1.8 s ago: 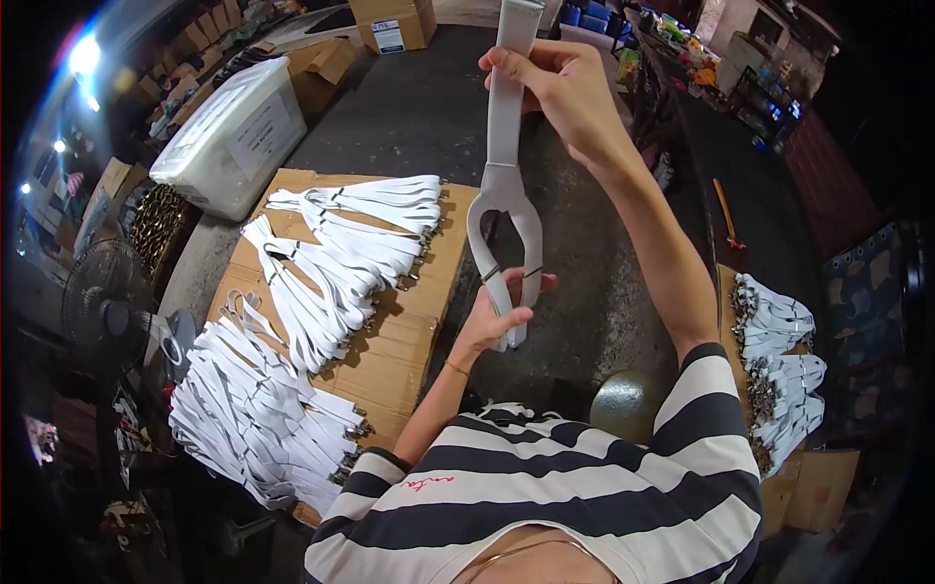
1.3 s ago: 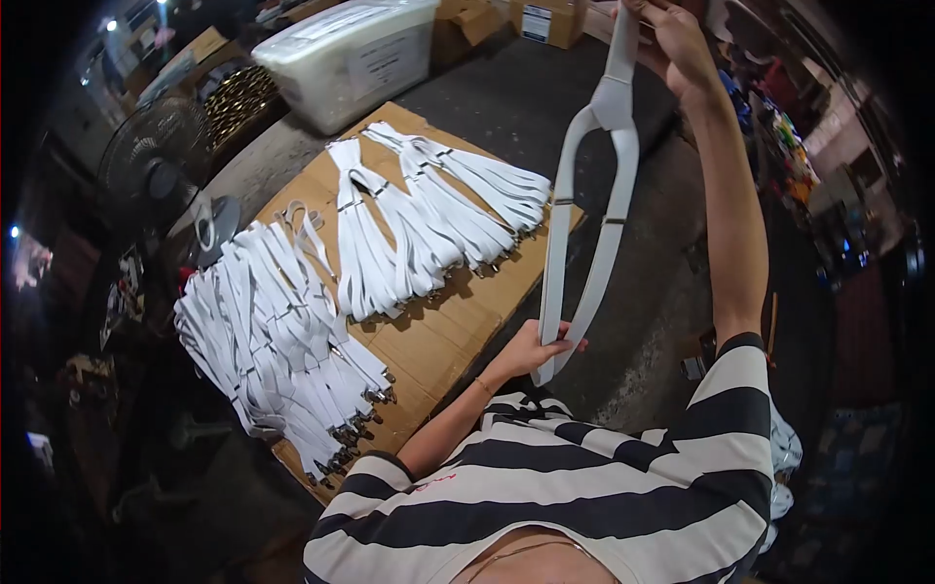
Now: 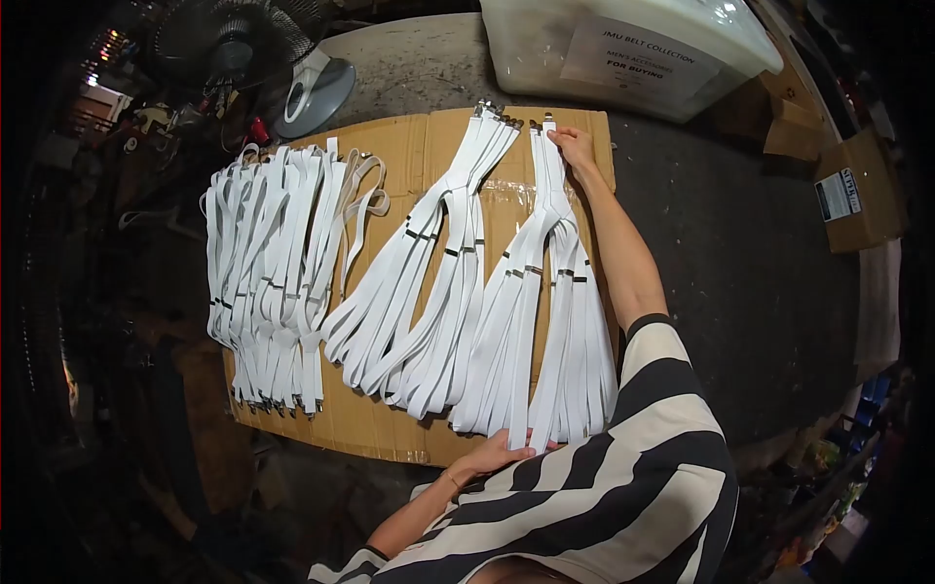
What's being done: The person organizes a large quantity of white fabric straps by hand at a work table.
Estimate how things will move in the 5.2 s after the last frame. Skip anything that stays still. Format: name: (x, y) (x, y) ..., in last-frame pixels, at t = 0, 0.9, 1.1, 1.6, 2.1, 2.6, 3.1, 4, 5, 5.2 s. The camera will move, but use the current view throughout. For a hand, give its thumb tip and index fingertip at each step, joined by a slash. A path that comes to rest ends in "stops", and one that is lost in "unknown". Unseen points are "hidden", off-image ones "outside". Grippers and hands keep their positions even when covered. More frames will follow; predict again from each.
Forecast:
white Y-shaped suspender strap: (555, 248) (550, 257) (543, 253) (546, 265) (555, 259) (530, 272) (556, 264) (559, 252) (560, 228) (553, 245)
left hand: (536, 453)/(545, 442) (525, 436)/(521, 426) (503, 418)/(496, 410) (495, 422)/(477, 417) (564, 195)/(534, 201) (548, 178)/(542, 167) (548, 176)/(544, 167) (573, 245)/(565, 209) (574, 257)/(569, 220) (532, 314)/(527, 277)
right hand: (548, 132)/(550, 130) (562, 215)/(567, 203) (559, 213)/(568, 203) (564, 323)/(570, 323) (512, 393)/(536, 391) (540, 404)/(555, 392) (546, 423)/(575, 396) (583, 207)/(589, 205) (547, 152)/(561, 147) (551, 226)/(564, 217)

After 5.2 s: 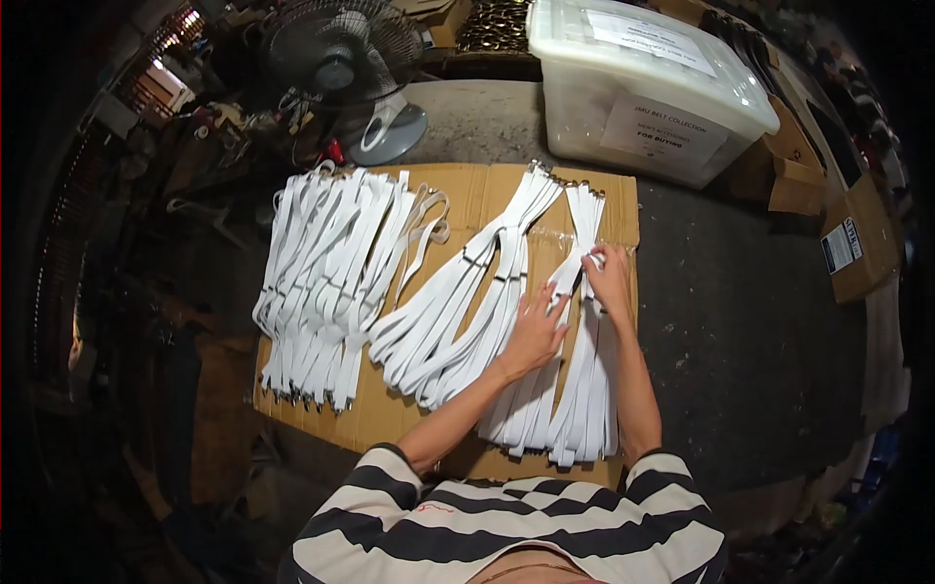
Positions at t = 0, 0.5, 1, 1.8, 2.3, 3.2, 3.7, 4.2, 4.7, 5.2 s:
white Y-shaped suspender strap: hidden hidden hidden hidden hidden (254, 263) (111, 404) (193, 542) outside outside
left hand: (566, 326)/(564, 295) (409, 362)/(396, 343) (448, 320)/(436, 283) (305, 375)/(292, 361) (290, 370)/(283, 354) (313, 388)/(314, 374) (169, 401)/(175, 387) (198, 541)/(225, 557) outside outside
right hand: (586, 259)/(596, 253) (477, 367)/(487, 356) (420, 375)/(437, 370) (355, 426)/(359, 421) (329, 378)/(344, 368) (243, 219)/(247, 198) (54, 418)/(52, 382) (184, 569)/(177, 556) outside outside

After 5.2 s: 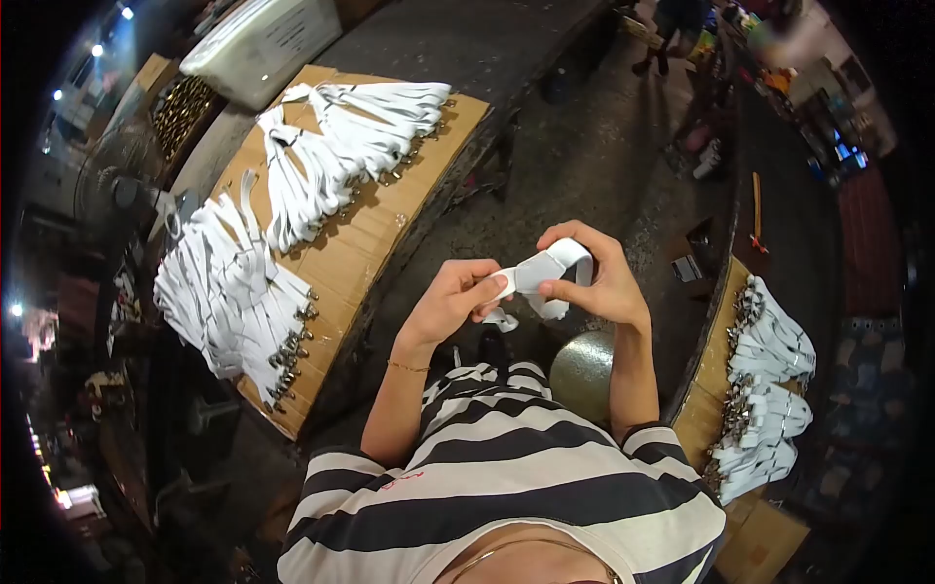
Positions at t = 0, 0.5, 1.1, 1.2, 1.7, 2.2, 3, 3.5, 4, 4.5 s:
white Y-shaped suspender strap: (529, 274) (462, 296) (394, 331) (374, 339) (297, 357) (325, 279) (282, 278) (262, 291) (278, 247) (314, 257)
left hand: (507, 279)/(504, 300) (417, 285)/(416, 288) (371, 328)/(393, 359) (363, 329)/(387, 360) (292, 302)/(307, 308) (294, 240)/(326, 258) (295, 268)/(302, 273) (248, 279)/(259, 283) (235, 201)/(246, 199) (170, 237)/(178, 229)
right hand: (540, 294)/(542, 255) (489, 288)/(499, 258) (388, 333)/(405, 306) (363, 355)/(374, 329) (317, 409)/(312, 389) (345, 313)/(332, 307) (260, 291)/(270, 300) (261, 321)/(272, 339) (295, 260)/(296, 289) (411, 253)/(418, 280)

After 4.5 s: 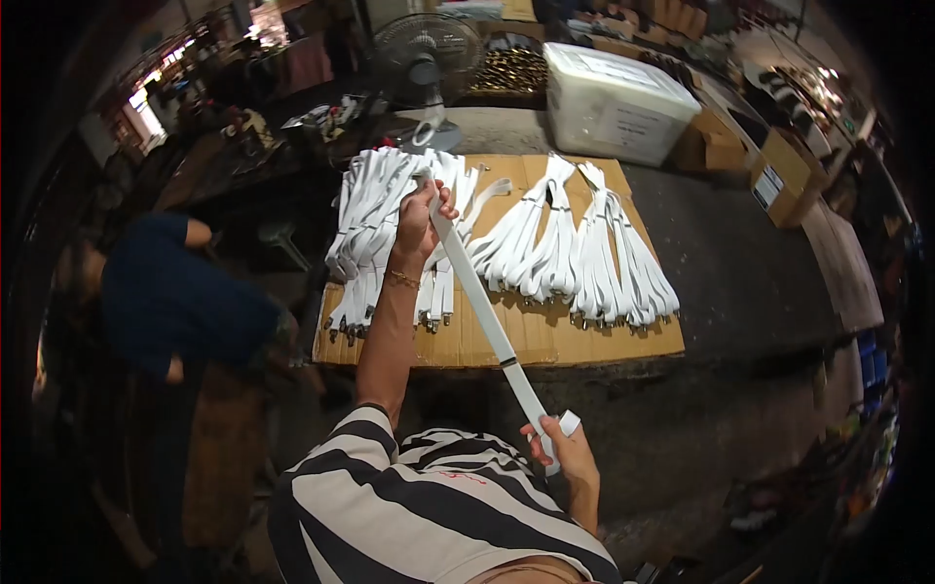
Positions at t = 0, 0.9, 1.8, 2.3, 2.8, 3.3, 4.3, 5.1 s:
white Y-shaped suspender strap: (497, 343) (444, 385) (417, 375) (408, 370) (366, 455) (346, 485) (456, 424) (420, 384)
left hand: (431, 180)/(441, 183) (326, 240)/(340, 246) (286, 241)/(303, 249) (287, 219)/(295, 225) (184, 185)/(184, 181) (171, 206)/(181, 199) (346, 291)/(358, 300) (291, 197)/(306, 204)
right hand: (544, 417)/(526, 432) (512, 442)/(501, 455) (485, 429)/(485, 448) (499, 453)/(498, 473) outside/(632, 582) outside/(618, 578) (515, 455)/(512, 464) (562, 488)/(565, 499)

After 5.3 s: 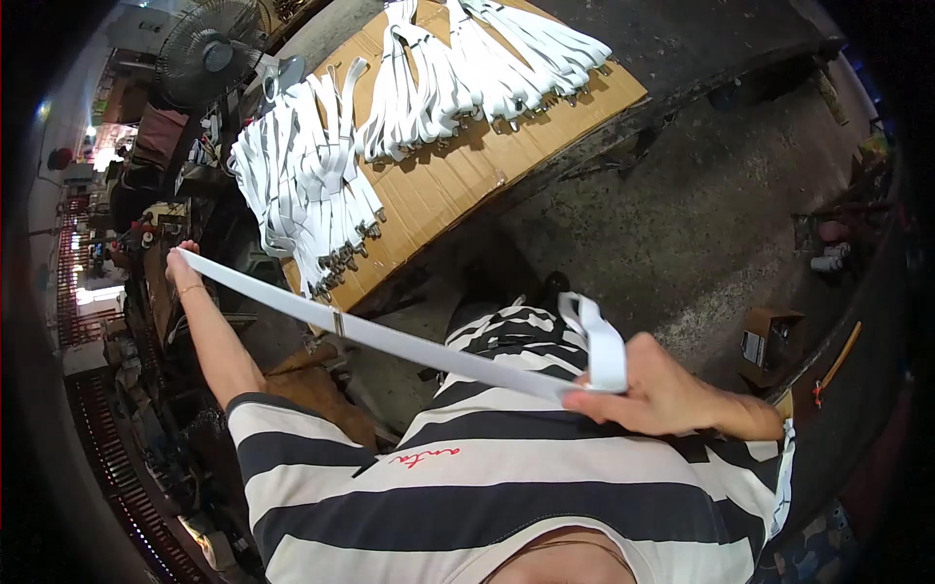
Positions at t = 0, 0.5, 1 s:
white Y-shaped suspender strap: (351, 327) (327, 486) (363, 300)
left hand: (172, 248)/(181, 242) (100, 281)/(101, 275) (222, 201)/(231, 207)
right hand: (577, 404)/(589, 402) (696, 553)/(705, 534) (537, 413)/(549, 407)

